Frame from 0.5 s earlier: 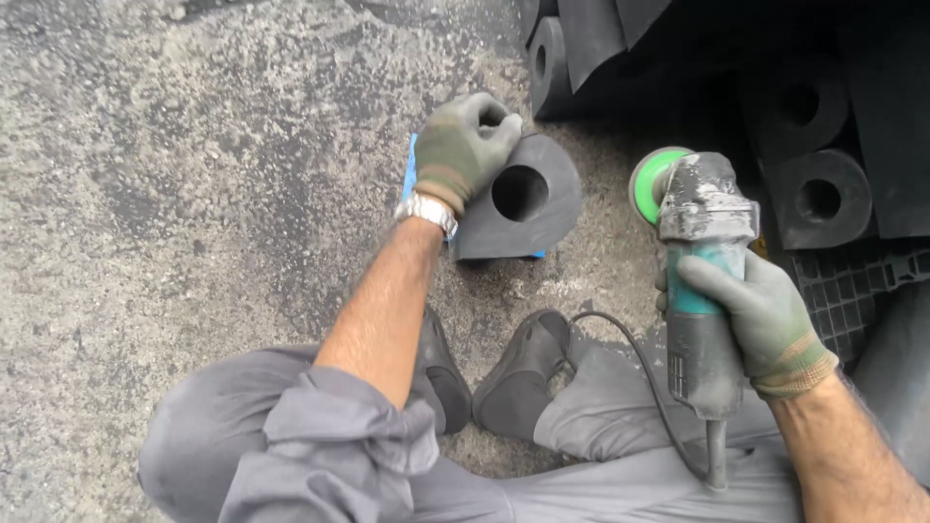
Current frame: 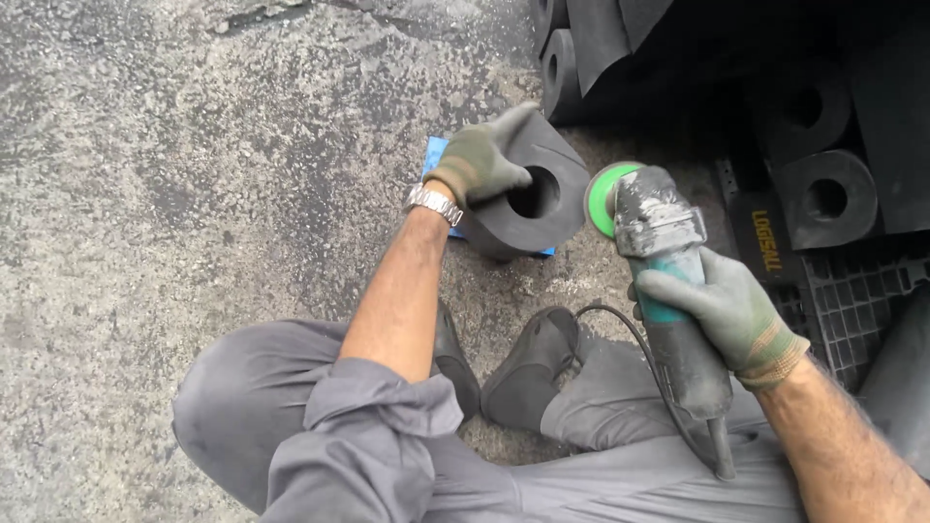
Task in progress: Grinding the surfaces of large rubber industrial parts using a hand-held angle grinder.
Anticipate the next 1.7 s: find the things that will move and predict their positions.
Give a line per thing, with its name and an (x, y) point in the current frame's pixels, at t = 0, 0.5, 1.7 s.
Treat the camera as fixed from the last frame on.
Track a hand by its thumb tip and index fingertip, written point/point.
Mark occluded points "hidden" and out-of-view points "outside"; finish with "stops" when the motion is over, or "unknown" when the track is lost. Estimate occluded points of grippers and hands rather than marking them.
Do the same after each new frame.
teal angle grinder with green disc: (667, 283) (615, 286) (653, 292)
left hand: (520, 173)/(521, 91) (542, 132)/(549, 115) (550, 130)/(540, 119)
right hand: (648, 274)/(645, 271) (602, 287)/(604, 277) (627, 295)/(626, 288)

